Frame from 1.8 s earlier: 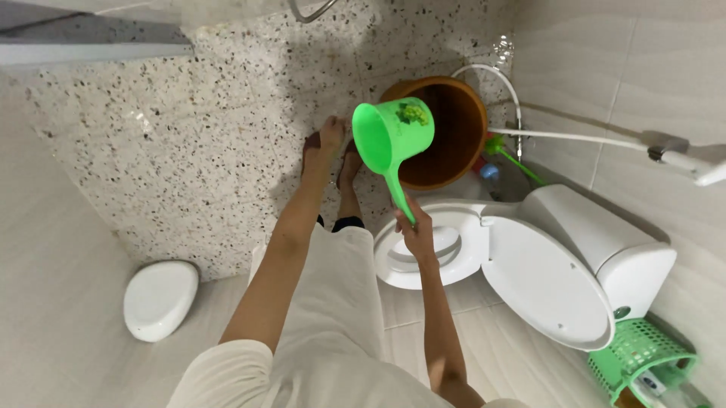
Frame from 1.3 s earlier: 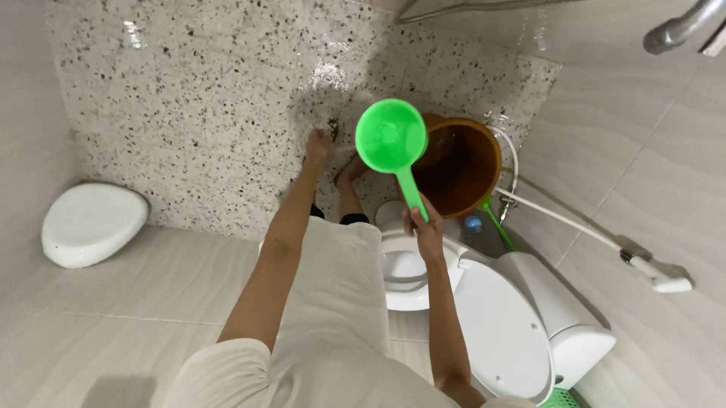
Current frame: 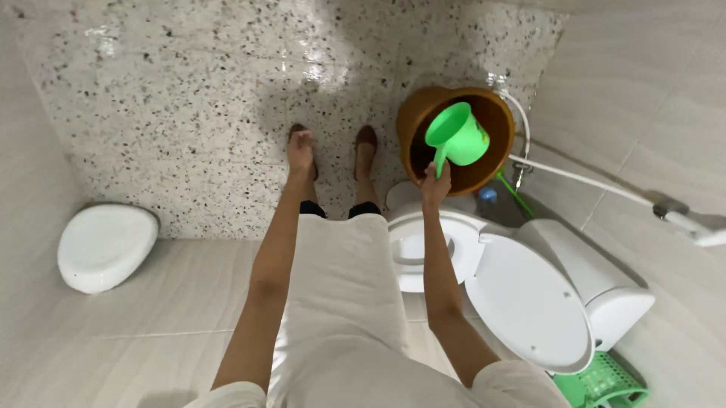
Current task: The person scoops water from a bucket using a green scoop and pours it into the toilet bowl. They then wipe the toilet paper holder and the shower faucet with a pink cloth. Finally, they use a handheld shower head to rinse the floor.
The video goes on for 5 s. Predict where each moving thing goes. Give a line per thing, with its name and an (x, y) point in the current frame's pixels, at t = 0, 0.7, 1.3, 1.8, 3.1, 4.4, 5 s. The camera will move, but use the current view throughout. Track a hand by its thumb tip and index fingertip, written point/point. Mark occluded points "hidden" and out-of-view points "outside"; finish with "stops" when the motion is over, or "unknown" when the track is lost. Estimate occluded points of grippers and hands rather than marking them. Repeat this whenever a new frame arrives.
green plastic scoop: (456, 136) (454, 113) (474, 106) (477, 176) outside outside (443, 246)
left hand: (309, 133)/(311, 133) (364, 123)/(362, 122) (363, 132)/(362, 130) (358, 143)/(358, 136) (109, 207)/(112, 203) unknown
right hand: (433, 162)/(443, 156) (434, 152)/(437, 149) (463, 143)/(457, 144) (447, 220)/(440, 212) (187, 402)/(171, 380) (121, 378)/(96, 366) (458, 211)/(452, 205)

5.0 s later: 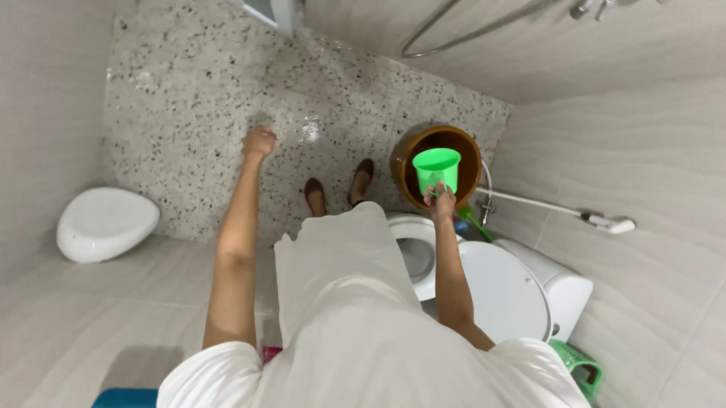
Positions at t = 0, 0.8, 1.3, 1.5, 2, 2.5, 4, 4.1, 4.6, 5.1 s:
green plastic scoop: (437, 172) (441, 168) (428, 151) stops
chrome handheld shower head with hose: outside outside outside outside outside (322, 24) (150, 151) (152, 161) (151, 163) (155, 152)
left hand: (271, 131)/(266, 126) (485, 12)/outside outside outside outside (321, 87)/(302, 86) (203, 173)/(200, 177) (202, 176)/(200, 182) (206, 179)/(202, 187) (210, 175)/(205, 182)
right hand: (442, 180)/(437, 180) (449, 174)/(444, 176) (453, 178)/(449, 178) (453, 181)/(451, 179) (542, 53)/(550, 41) outside outside outside outside outside

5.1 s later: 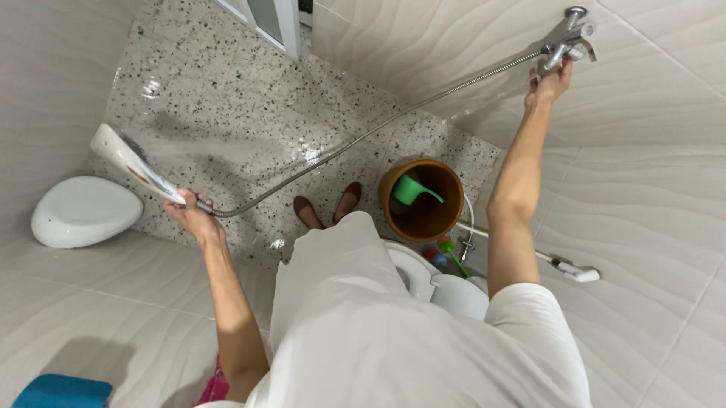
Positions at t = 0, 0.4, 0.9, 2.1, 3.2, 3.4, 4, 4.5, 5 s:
chrome handheld shower head with hose: (132, 162) (129, 162) (133, 159) (126, 158) (146, 140) (149, 147) (165, 131) (152, 145) (152, 149)
chrome faucet lever: (586, 45) (586, 45) (595, 37) (602, 33) (595, 34) (588, 34) (579, 42) (592, 35) (592, 35)
left hand: (182, 189)/(177, 195) (184, 186)/(176, 189) (187, 187)/(177, 192) (180, 188)/(171, 192) (196, 177)/(184, 180) (198, 179)/(187, 182) (210, 167)/(200, 171) (200, 178)/(189, 181) (202, 182)/(190, 186)
right hand: (557, 56)/(567, 47) (547, 54)/(568, 42) (600, 50)/(627, 35) (577, 59)/(604, 47) (595, 45)/(602, 22) (596, 39)/(595, 23) (589, 54)/(589, 39) (571, 57)/(562, 53) (554, 57)/(552, 62)

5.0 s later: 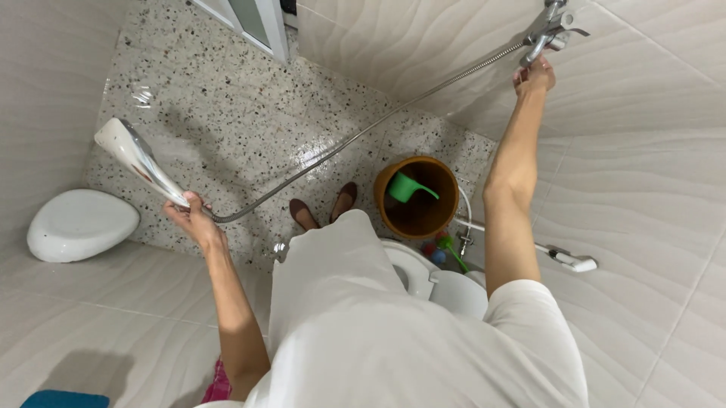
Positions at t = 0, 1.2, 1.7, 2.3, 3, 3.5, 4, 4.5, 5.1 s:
chrome handheld shower head with hose: (137, 159) (152, 146) (158, 144) (155, 155) (157, 156) (150, 157) (154, 149) (160, 149) (151, 162)
left hand: (190, 190)/(179, 194) (203, 184)/(191, 186) (208, 181)/(195, 184) (203, 188)/(191, 191) (202, 188)/(194, 191) (200, 192)/(189, 192) (201, 186)/(192, 189) (207, 188)/(197, 190) (201, 199)/(191, 199)
right hand: (540, 48)/(538, 54) (580, 11)/(579, 18) (577, 17)/(572, 23) (563, 34)/(553, 41) (561, 32)/(550, 43) (570, 35)/(579, 22) (568, 37)/(553, 49) (562, 37)/(554, 45) (551, 61)/(529, 55)

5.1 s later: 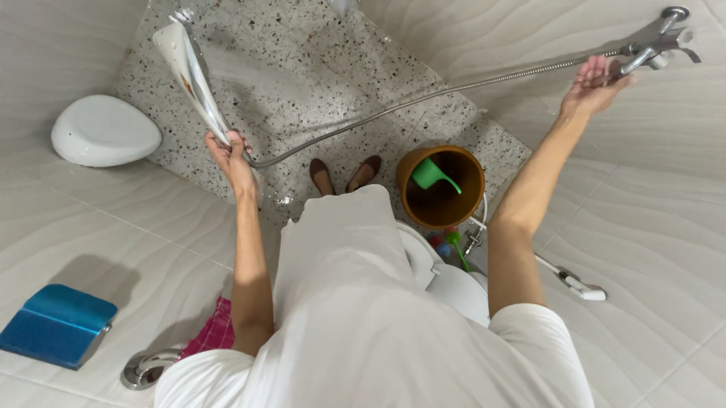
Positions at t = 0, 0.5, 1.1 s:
chrome handheld shower head with hose: (191, 77) (210, 84) (312, 90)
left hand: (233, 130)/(222, 127) (249, 138)/(235, 134) (329, 130)/(320, 127)
right hand: (635, 72)/(612, 60) (481, 129)/(477, 130) (398, 164)/(410, 171)

